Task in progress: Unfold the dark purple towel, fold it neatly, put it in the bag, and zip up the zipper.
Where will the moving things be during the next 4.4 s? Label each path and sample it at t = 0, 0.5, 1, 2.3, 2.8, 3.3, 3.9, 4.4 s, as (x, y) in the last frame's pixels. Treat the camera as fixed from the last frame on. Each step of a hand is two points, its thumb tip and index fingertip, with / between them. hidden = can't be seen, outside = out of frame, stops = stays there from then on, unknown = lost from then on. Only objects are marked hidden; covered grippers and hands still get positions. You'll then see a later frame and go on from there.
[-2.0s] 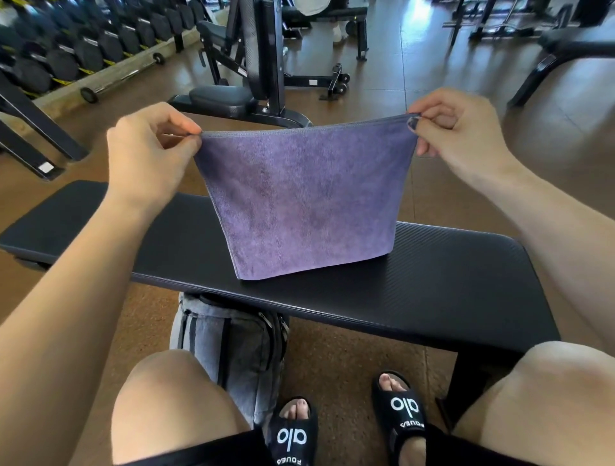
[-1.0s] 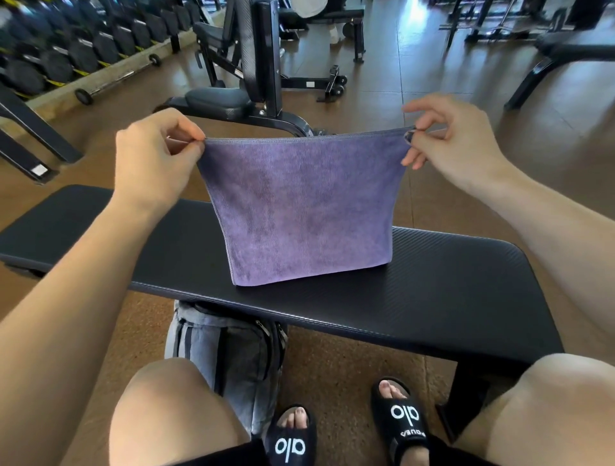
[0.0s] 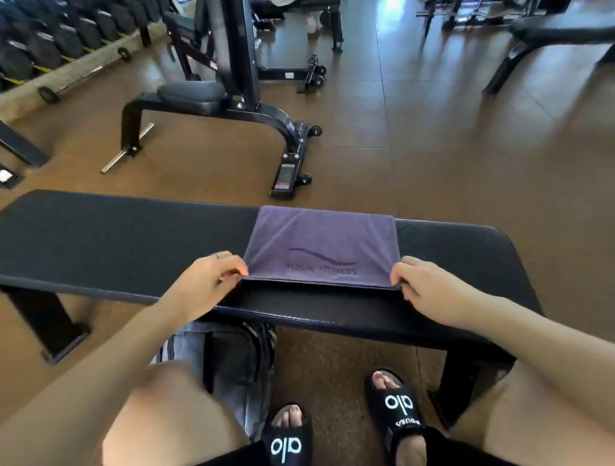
dark purple towel: (324, 247) (321, 265) (320, 262) (315, 264) (323, 259) (308, 256) (283, 264) (283, 259)
left hand: (234, 278)/(246, 277) (225, 307)/(234, 310) (299, 247)/(296, 224) (387, 292)/(372, 274) (394, 331)/(397, 316) (308, 282)/(306, 298) (216, 299)/(217, 312) (274, 307)/(263, 325)
right hand: (406, 281)/(395, 284) (395, 321)/(391, 327) (329, 268)/(337, 241) (384, 211)/(393, 207) (394, 213)/(391, 205) (393, 197)/(387, 188) (300, 200)/(294, 199) (356, 189)/(349, 189)

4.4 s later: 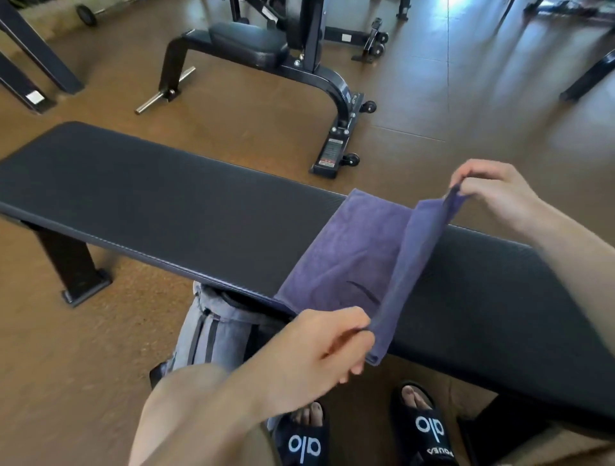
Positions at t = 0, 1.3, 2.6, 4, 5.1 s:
dark purple towel: (365, 264) (351, 264) (359, 258) (375, 275) (383, 259)
left hand: (364, 330)/(350, 352) (275, 291)/(269, 304) (314, 269)/(313, 231) (303, 371)/(344, 316) (329, 277)/(328, 288)
right hand: (461, 193)/(453, 191) (367, 183)/(363, 181) (331, 269)/(339, 239) (412, 347)/(392, 313) (421, 280)/(422, 305)

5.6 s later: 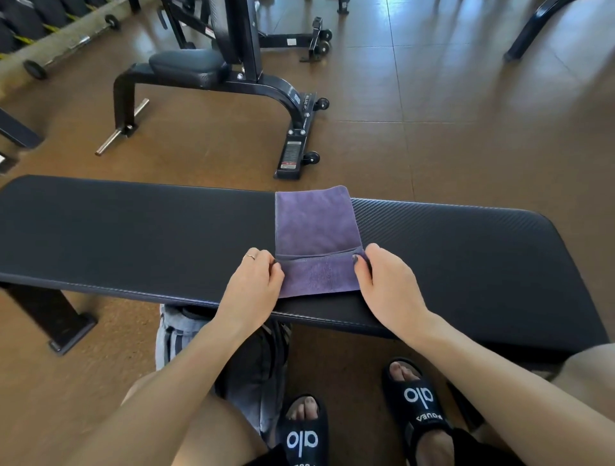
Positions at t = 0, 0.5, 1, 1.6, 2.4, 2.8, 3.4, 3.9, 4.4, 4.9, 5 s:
dark purple towel: (317, 243) (316, 245) (316, 248) (313, 245) (317, 265) (315, 266) (312, 261) (303, 260) (286, 310) (204, 346) (179, 352)
left hand: (275, 261)/(274, 266) (274, 272)/(285, 254) (299, 303)/(301, 262) (292, 288)/(295, 270) (288, 272)/(275, 273) (289, 292)/(305, 277) (292, 294)/(292, 275) (278, 257)/(265, 247) (261, 285)/(240, 288) (218, 297)/(200, 269) (206, 297)/(194, 262)
right hand: (358, 258)/(365, 271) (362, 261)/(358, 256) (354, 285)/(348, 258) (361, 255)/(357, 255) (359, 251)/(368, 256) (360, 259)/(363, 263) (355, 278)/(341, 260) (345, 238)/(340, 227) (335, 280)/(327, 279) (242, 314)/(228, 264) (220, 318)/(224, 299)

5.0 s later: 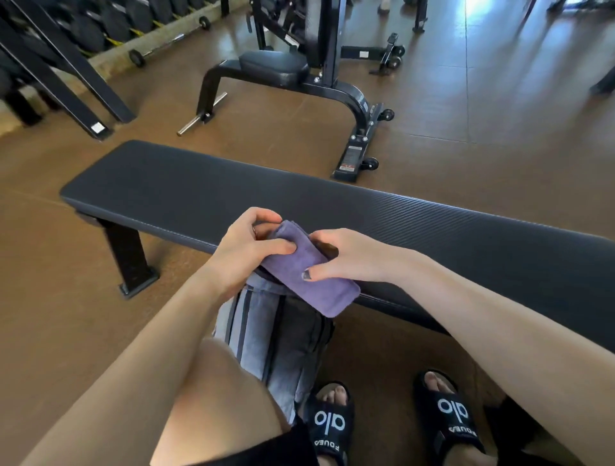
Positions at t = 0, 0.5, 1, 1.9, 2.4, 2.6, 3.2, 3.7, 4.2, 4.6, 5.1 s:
dark purple towel: (306, 270) (299, 247) (200, 315) (217, 322) (217, 322) (217, 322) (217, 322) (217, 322) (217, 322) (217, 322) hidden
gray backpack: (274, 341) (274, 341) (261, 362) (262, 365) (265, 364) (261, 364) (260, 366) (260, 361) (254, 357) stops
left hand: (294, 252)/(282, 225) (255, 313)/(270, 283) (210, 377)/(222, 368) (211, 314)/(210, 291) (279, 343)/(276, 347) (267, 353)/(273, 351) (286, 348)/(283, 346) (285, 336)/(279, 341) (272, 360)/(275, 350) (278, 379)/(277, 385) (275, 375)/(264, 385)
right hand: (301, 274)/(303, 260) (307, 242)/(322, 250) (226, 326)/(236, 313) (268, 344)/(267, 337) (280, 344)/(295, 350) (283, 348)/(290, 358) (282, 345)/(281, 360) (283, 349)/(286, 341) (283, 375)/(278, 356) (290, 399)/(283, 386) (288, 398)/(281, 380)

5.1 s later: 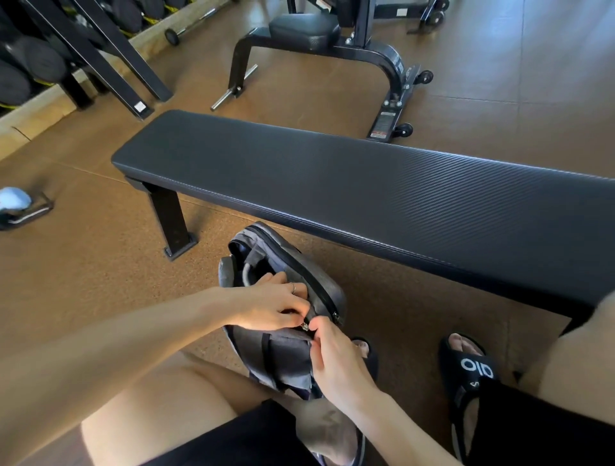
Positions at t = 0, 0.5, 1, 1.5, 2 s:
gray backpack: (283, 312) (283, 310) (281, 313) (274, 307) (274, 303)
left hand: (301, 317)/(291, 325) (296, 307)/(287, 306) (266, 278)/(264, 268) (212, 238)/(210, 247) (205, 241)/(204, 247)
right hand: (313, 336)/(307, 321) (310, 334)/(305, 321) (317, 326)/(311, 318) (314, 338)/(312, 324) (275, 289)/(274, 280)

